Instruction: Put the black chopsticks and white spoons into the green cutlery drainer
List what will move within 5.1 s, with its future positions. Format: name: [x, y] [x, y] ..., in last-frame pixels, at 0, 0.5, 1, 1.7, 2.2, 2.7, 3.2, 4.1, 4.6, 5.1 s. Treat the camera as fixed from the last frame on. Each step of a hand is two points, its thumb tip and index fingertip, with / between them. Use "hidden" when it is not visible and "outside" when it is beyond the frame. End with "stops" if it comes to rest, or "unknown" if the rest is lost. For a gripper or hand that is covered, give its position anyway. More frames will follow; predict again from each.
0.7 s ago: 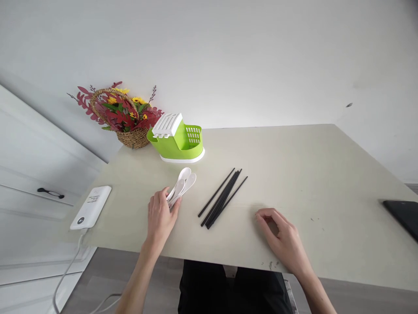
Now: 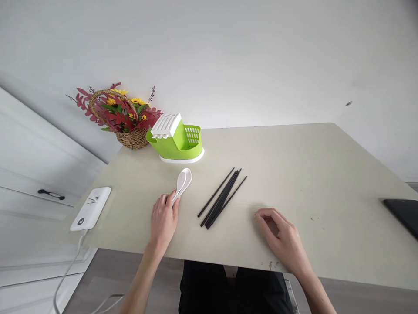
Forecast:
bunch of white spoons: [181, 187] [185, 186] [248, 194] [256, 199] [258, 202] stops
green cutlery drainer: [176, 140] [176, 140] [176, 140] [176, 140] [176, 140] [176, 140] [178, 142] [255, 147] stops
left hand: [178, 200]/[178, 193] [182, 201]/[183, 194] [242, 208]/[244, 202] [250, 211]/[252, 200] [249, 215]/[251, 206] [219, 174]/[214, 153] [180, 137]/[172, 125] [271, 149]/[268, 126] [203, 157]/[205, 155] [207, 172]/[205, 178]

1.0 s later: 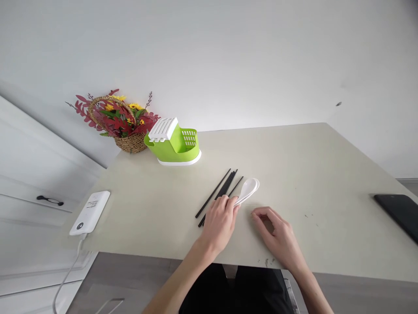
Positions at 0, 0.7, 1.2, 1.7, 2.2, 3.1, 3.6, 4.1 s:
bunch of white spoons: [244, 194] [252, 199] stops
green cutlery drainer: [173, 145] [173, 145] [173, 145] [173, 145] [175, 145] [250, 148] stops
left hand: [238, 207]/[240, 202] [247, 211]/[248, 200] [246, 214]/[247, 205] [214, 175]/[209, 155] [177, 140]/[168, 129] [263, 150]/[259, 128] [199, 159]/[201, 157] [204, 174]/[202, 179]

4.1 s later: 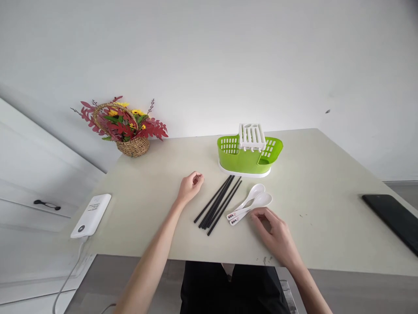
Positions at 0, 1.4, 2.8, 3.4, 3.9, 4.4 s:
pair of black chopsticks: hidden hidden [211, 198] [211, 199] [211, 198] [206, 188]
left hand: [204, 177]/[203, 182] [209, 185]/[204, 191] [213, 192]/[209, 196] [214, 194]/[209, 197] [212, 196]/[209, 197] [207, 187]/[206, 186]

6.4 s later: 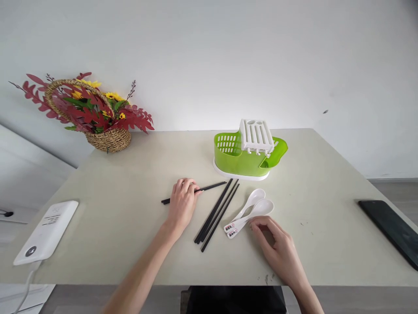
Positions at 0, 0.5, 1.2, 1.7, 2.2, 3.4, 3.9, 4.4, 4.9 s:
pair of black chopsticks: [195, 191] [194, 192] [198, 190] [211, 197] [197, 189] [200, 182] [205, 182] stops
left hand: [200, 191]/[200, 191] [199, 190]/[198, 193] [202, 190]/[201, 191] [211, 200]/[212, 200] [196, 192]/[198, 195] [204, 193]/[208, 189] [208, 196]/[212, 193] [209, 196]/[212, 195] [208, 195]/[212, 192]
right hand: [255, 226]/[252, 229] [255, 226]/[251, 229] [255, 226]/[251, 229] [257, 221]/[254, 221] [200, 193]/[208, 197] [193, 169]/[207, 179] [199, 169]/[215, 182] [202, 164]/[209, 170] [204, 160]/[213, 168]

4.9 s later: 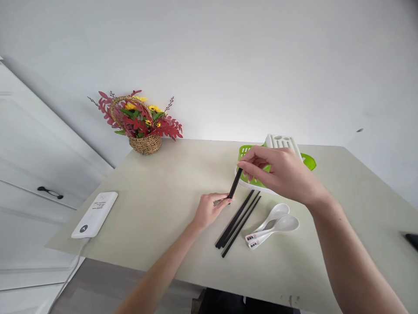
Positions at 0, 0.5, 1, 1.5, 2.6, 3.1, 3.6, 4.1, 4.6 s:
pair of black chopsticks: [236, 183] [236, 180] [238, 179] [240, 177] [293, 126] [268, 146] [265, 148] [255, 150] [259, 144]
left hand: [233, 200]/[236, 197] [233, 198]/[235, 196] [234, 197]/[236, 195] [234, 196]/[237, 196] [230, 192]/[228, 190] [229, 193]/[229, 192] [229, 194]/[230, 192] [229, 197]/[230, 196] [229, 199]/[230, 199]
right hand: [240, 164]/[246, 173] [242, 160]/[249, 169] [248, 157]/[255, 167] [250, 158]/[256, 165] [327, 106]/[326, 114] [281, 128]/[278, 131] [275, 131]/[273, 135] [261, 130]/[260, 135] [268, 119]/[270, 121]

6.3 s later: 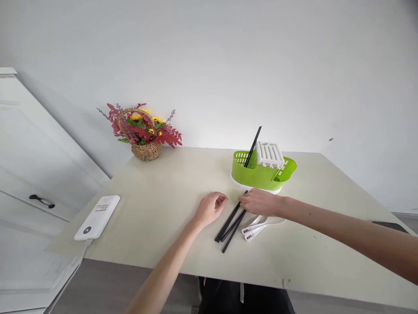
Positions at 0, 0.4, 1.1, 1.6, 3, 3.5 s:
pair of black chopsticks: [236, 223] [237, 223] [230, 201] [233, 194] [222, 181] [224, 184]
left hand: [226, 201]/[228, 201] [227, 201]/[228, 202] [233, 209]/[237, 222] [229, 201]/[225, 211] [219, 191]/[225, 200] [223, 193]/[229, 200]
right hand: [248, 204]/[250, 208] [250, 198]/[253, 205] [246, 181]/[248, 189] [242, 186]/[243, 178] [224, 168]/[227, 172] [226, 173]/[229, 178]

